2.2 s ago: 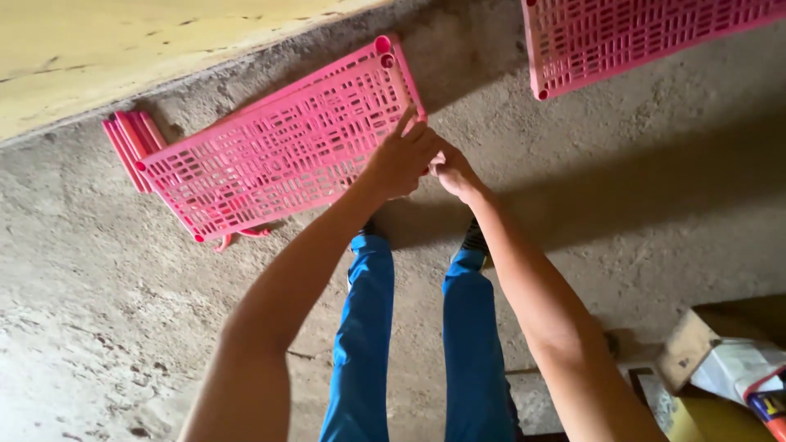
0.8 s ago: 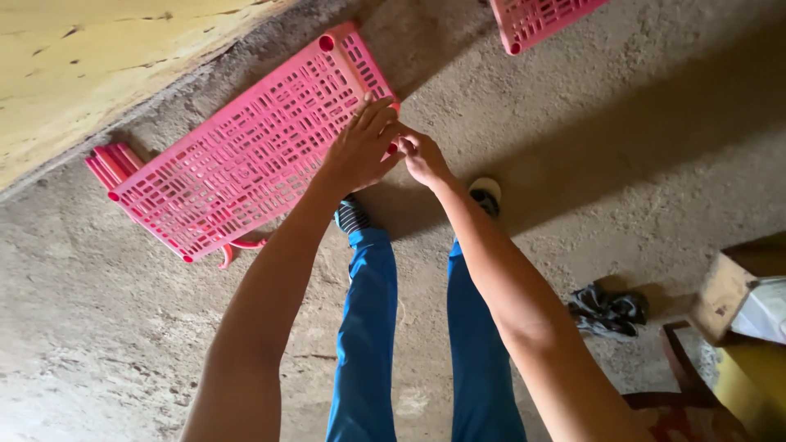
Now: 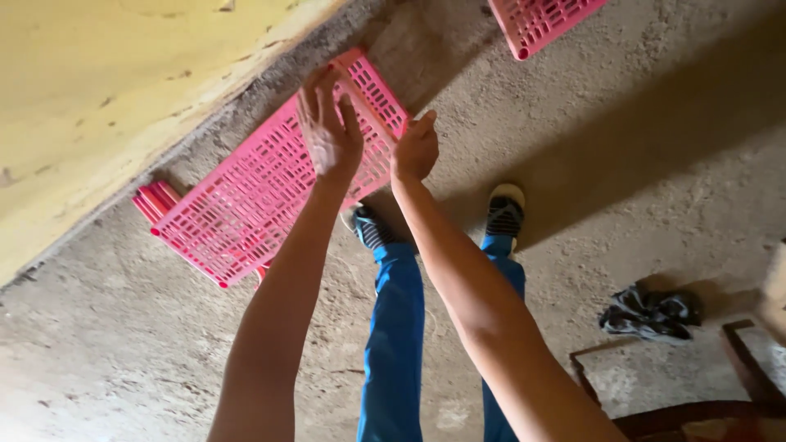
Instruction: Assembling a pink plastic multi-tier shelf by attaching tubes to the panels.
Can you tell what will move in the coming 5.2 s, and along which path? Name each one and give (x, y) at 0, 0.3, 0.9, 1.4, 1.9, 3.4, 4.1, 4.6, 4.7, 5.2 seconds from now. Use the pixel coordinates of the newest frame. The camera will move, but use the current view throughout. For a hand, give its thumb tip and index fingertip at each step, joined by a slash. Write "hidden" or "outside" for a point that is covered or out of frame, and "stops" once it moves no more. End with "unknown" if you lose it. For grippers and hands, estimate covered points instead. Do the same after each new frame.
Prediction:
pink perforated shelf panel: (273, 184) (276, 189) (283, 199) (295, 202) (281, 211) (288, 233) stops
left hand: (345, 91)/(338, 70) (318, 67)/(321, 74) (303, 49)/(323, 78) (306, 59)/(318, 83) (303, 50)/(321, 77) (283, 254)/(265, 237) (249, 371)/(249, 361) (239, 368)/(244, 360) (235, 361)/(240, 354) (226, 310)/(233, 303)
right hand: (433, 111)/(408, 122) (430, 116)/(411, 129) (349, 74)/(354, 78) (336, 59)/(341, 80) (334, 62)/(332, 81) (375, 236)/(378, 241) (280, 311)/(291, 305) (231, 285)/(240, 281) (223, 277)/(231, 273) (232, 228)/(241, 225)

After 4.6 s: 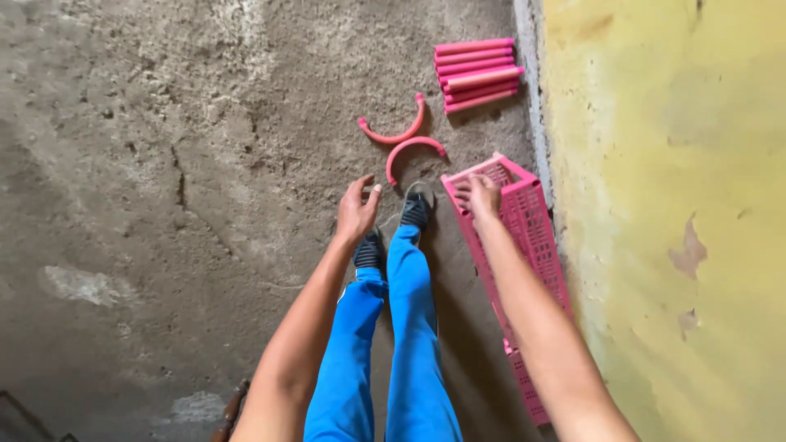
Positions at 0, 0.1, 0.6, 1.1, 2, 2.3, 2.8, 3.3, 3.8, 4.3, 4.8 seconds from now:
light pink plastic tube: (485, 79) (485, 79) (485, 79) (499, 68) (471, 205) (468, 220) (460, 222) (454, 219) (459, 222) stops
pink plastic tube: (481, 101) (481, 101) (481, 101) (481, 101) (481, 101) (481, 101) (481, 101) (481, 101) (481, 101) (481, 101) (473, 116)
left hand: (380, 188)/(372, 175) (381, 173)/(373, 161) (413, 120)/(407, 114) (408, 133)/(404, 130) (433, 205)/(428, 206) (445, 223)/(442, 223) (449, 223)/(449, 223) (448, 219)/(455, 227) (449, 204)/(451, 209) (435, 156)/(441, 160) (428, 163)/(436, 167)
right hand: (471, 174)/(466, 176) (475, 157)/(471, 159) (467, 95)/(466, 106) (478, 81)/(475, 89) (477, 229)/(479, 229) (471, 242)/(474, 233) (457, 239)/(466, 236) (453, 226)/(459, 232) (460, 192)/(475, 192) (448, 130)/(447, 134) (462, 128)/(458, 134)

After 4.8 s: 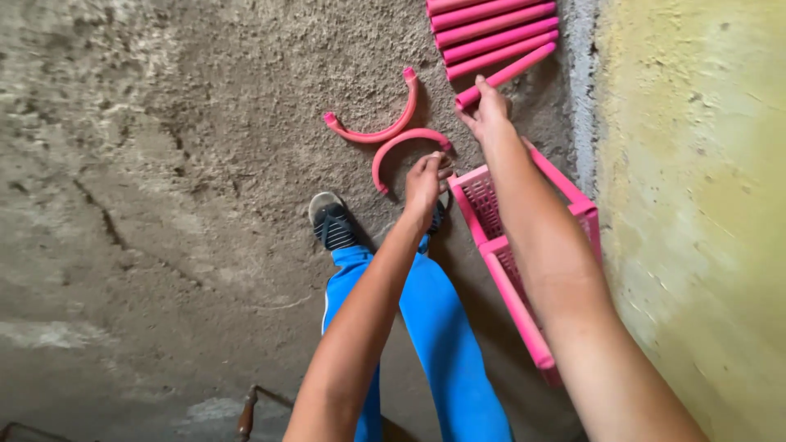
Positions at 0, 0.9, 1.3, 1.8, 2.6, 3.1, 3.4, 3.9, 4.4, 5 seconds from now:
pink plastic tube: (506, 74) (653, 323) (671, 361) (630, 319) (567, 240) (607, 275) stops
pink plastic tube: (501, 55) (501, 55) (501, 55) (501, 55) (501, 55) (501, 55) (505, 58) (513, 79) outside outside
left hand: (436, 154)/(448, 154) (505, 194)/(502, 194) (520, 206)/(518, 205) (519, 203)/(518, 202) (509, 194)/(516, 203) (438, 155)/(448, 159) (418, 139)/(431, 144) (439, 138)/(448, 148) (511, 262)/(521, 265) (530, 395)/(521, 382)
right hand: (481, 75)/(475, 82) (564, 253)/(563, 245) (572, 275)/(570, 266) (564, 254)/(562, 253) (535, 218)/(543, 211) (453, 110)/(454, 112) (465, 63)/(464, 74) (473, 90)/(468, 97) (597, 292)/(580, 282) (542, 430)/(521, 409)

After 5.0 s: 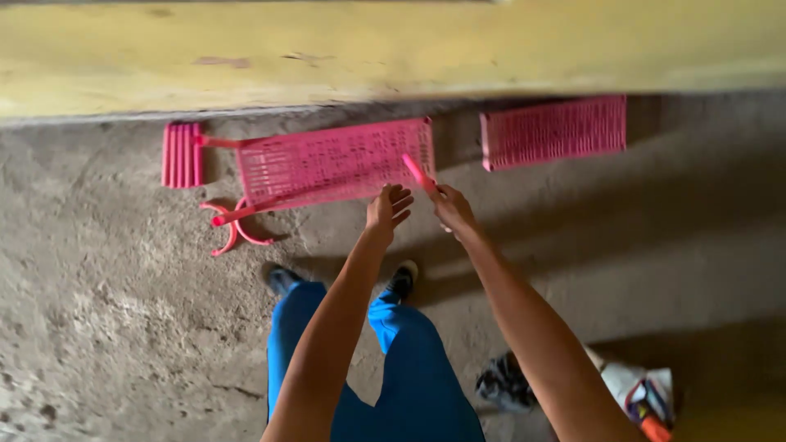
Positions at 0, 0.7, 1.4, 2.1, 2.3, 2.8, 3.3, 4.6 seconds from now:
pink plastic tube: (420, 176) (490, 181) (490, 182) (450, 183) stops
bright pink plastic tube: (198, 155) (198, 155) (198, 155) (198, 155) (198, 155) (198, 155) (242, 144) (198, 170)
left hand: (388, 184)/(403, 185) (461, 193)/(466, 199) (458, 194)/(466, 200) (317, 159)/(335, 153) (230, 154)/(247, 144) (210, 197)/(223, 189) (248, 190)/(257, 183) (262, 171)/(279, 164)
right hand: (428, 184)/(429, 194) (492, 197)/(493, 199) (494, 188)/(499, 190) (315, 127)/(316, 119) (214, 127)/(213, 120) (252, 146)/(255, 145) (262, 153)/(276, 154) (262, 168)/(263, 167)

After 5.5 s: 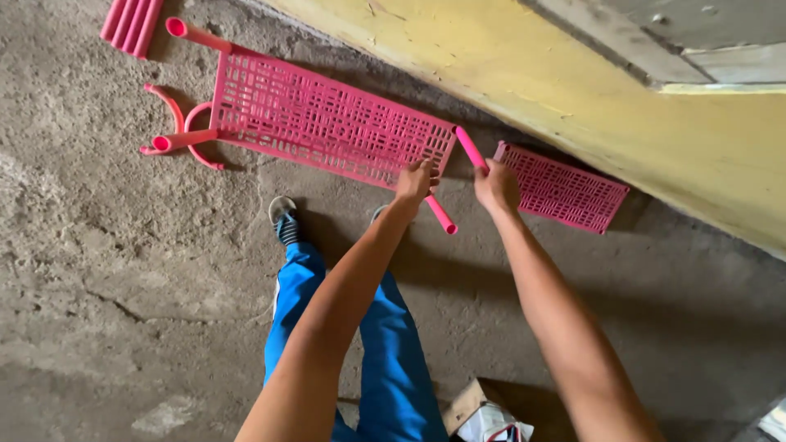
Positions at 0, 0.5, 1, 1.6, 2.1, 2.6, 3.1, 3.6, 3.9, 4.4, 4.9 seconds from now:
bright pink plastic tube: (472, 150) (461, 138) (457, 141) (435, 185) stops
left hand: (428, 161)/(434, 163) (421, 156)/(430, 163) (418, 162)/(428, 166) (261, 113)/(281, 100) (124, 129)/(148, 119) (193, 133)/(220, 129) (413, 232)/(424, 232) (516, 307)/(518, 310) (520, 301)/(519, 305) (521, 266)/(516, 267) (482, 204)/(475, 203)
right hand: (476, 164)/(482, 169) (468, 147)/(475, 148) (466, 148)/(480, 149) (223, 84)/(224, 68) (78, 98)/(85, 85) (207, 105)/(215, 97) (475, 235)/(476, 229) (556, 328)/(550, 325) (559, 326)/(554, 323) (568, 285)/(561, 284) (555, 240)/(552, 242)

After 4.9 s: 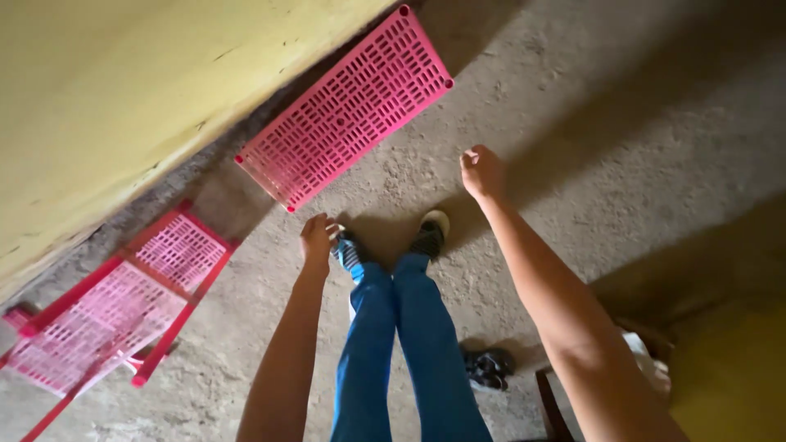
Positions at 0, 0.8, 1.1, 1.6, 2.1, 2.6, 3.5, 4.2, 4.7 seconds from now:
pink perforated shelf panel: (344, 115) (372, 96) (372, 101) (361, 242) outside outside outside outside outside
left hand: (322, 217)/(327, 214) (311, 151)/(289, 151) (302, 166)/(272, 174) (249, 284)/(219, 288) outside outside outside outside outside
right hand: (464, 154)/(470, 155) (456, 57)/(464, 48) (459, 82)/(482, 57) (494, 194)/(522, 176) (425, 283)/(465, 244) (244, 421)/(259, 389) outside/(160, 434) outside (154, 438)/(159, 427)

